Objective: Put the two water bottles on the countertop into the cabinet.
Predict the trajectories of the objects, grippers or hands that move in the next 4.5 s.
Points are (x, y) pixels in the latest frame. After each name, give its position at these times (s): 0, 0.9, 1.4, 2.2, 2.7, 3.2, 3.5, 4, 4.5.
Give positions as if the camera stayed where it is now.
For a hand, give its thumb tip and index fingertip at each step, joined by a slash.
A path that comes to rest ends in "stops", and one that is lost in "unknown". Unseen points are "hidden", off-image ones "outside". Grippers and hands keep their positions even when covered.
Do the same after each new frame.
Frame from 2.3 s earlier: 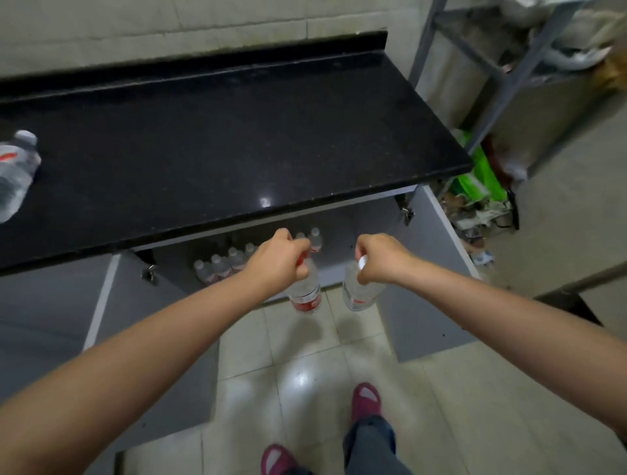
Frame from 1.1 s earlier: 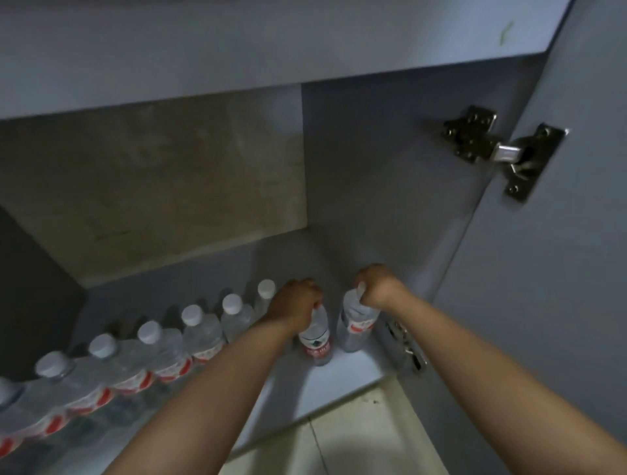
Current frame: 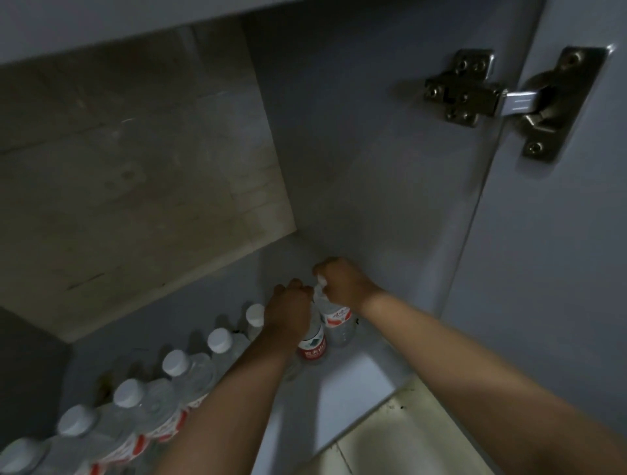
red-capped water bottle: (312, 335) (293, 318) stops
white-capped water bottle: (335, 315) (326, 297) stops

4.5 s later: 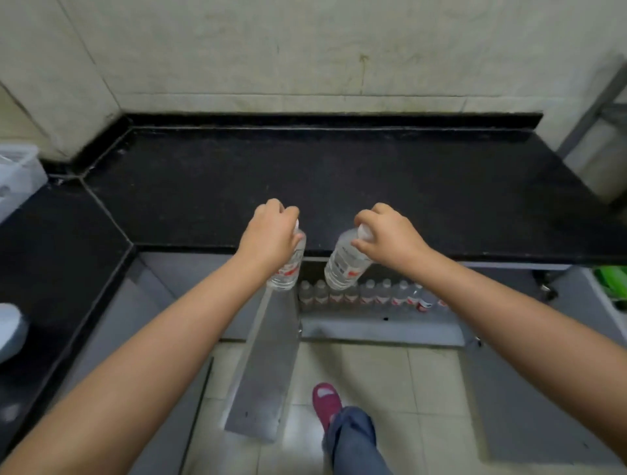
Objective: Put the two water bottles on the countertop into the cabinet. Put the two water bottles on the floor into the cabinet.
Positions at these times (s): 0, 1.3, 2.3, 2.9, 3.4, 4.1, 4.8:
white-capped water bottle: (287, 261) (436, 327) (439, 315) stops
white-capped water bottle: (348, 259) (457, 335) (448, 316) stops
left hand: (299, 229)/(289, 216) (437, 318)/(432, 309) (445, 301)/(437, 292) (429, 311)/(428, 304) (366, 424)/(349, 411) outside outside
right hand: (350, 239)/(353, 221) (469, 324)/(466, 319) (451, 302)/(451, 295) (451, 313)/(450, 302) (386, 398)/(378, 382) outside outside

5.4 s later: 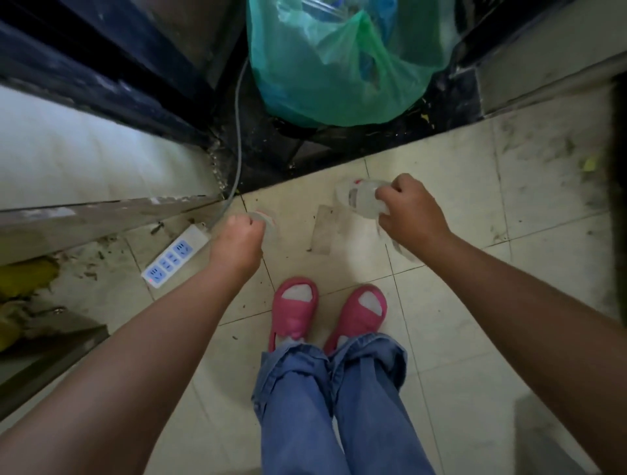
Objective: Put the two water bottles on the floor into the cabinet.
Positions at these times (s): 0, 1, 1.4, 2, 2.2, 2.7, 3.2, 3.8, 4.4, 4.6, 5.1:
white-capped water bottle: (259, 227) outside outside outside outside outside outside outside outside stops
white-capped water bottle: (362, 197) outside outside outside outside outside outside outside outside stops
left hand: (250, 241)/(252, 226) outside outside outside outside outside outside outside outside outside (522, 383)/(550, 331)
right hand: (390, 206)/(384, 190) outside outside outside outside outside outside outside outside outside outside

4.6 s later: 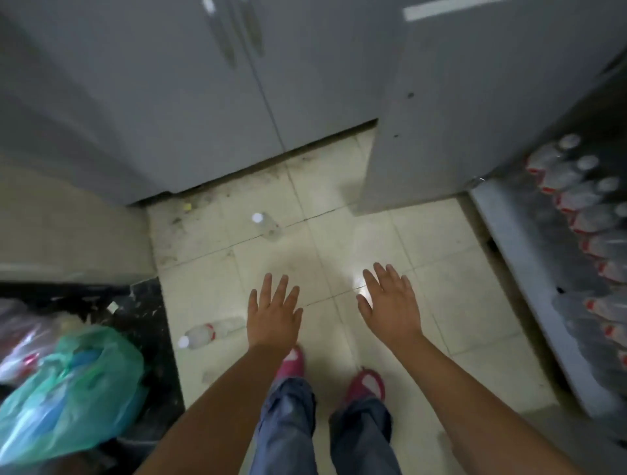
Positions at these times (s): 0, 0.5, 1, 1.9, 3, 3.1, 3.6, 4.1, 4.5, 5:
white-capped water bottle: (207, 334) (207, 334) (216, 312) (234, 273) (498, 265) (507, 264) (543, 261) (555, 255) (554, 254) (548, 251)
white-capped water bottle: (266, 226) (266, 226) (266, 226) (272, 241) (523, 314) (539, 310) (568, 290) stops
left hand: (300, 302)/(295, 276) (157, 368)/(146, 346) (196, 336)/(190, 317) (219, 304)/(225, 282) (457, 274)/(490, 275) unknown
right hand: (360, 309)/(368, 299) (194, 331)/(198, 306) (232, 307)/(232, 291) (274, 242)/(269, 238) (527, 371)/(536, 338) (546, 360)/(554, 331) (606, 293)/(608, 287) (611, 283)/(618, 277) (593, 286)/(609, 275) (608, 285)/(614, 288)

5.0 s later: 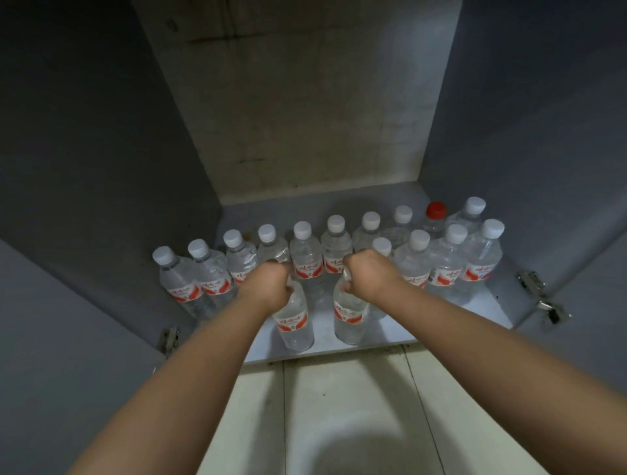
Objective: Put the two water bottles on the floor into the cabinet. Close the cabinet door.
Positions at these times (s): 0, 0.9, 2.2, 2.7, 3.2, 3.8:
white-capped water bottle: (292, 316) (314, 290) (314, 283) stops
white-capped water bottle: (351, 308) (342, 285) (346, 278) stops
grey cabinet door: (59, 357) (59, 357) (59, 357) (59, 357) outside (49, 329)
left hand: (291, 284)/(290, 268) (308, 258)/(308, 240) unknown
right hand: (347, 277)/(351, 271) (338, 257)/(332, 239) unknown

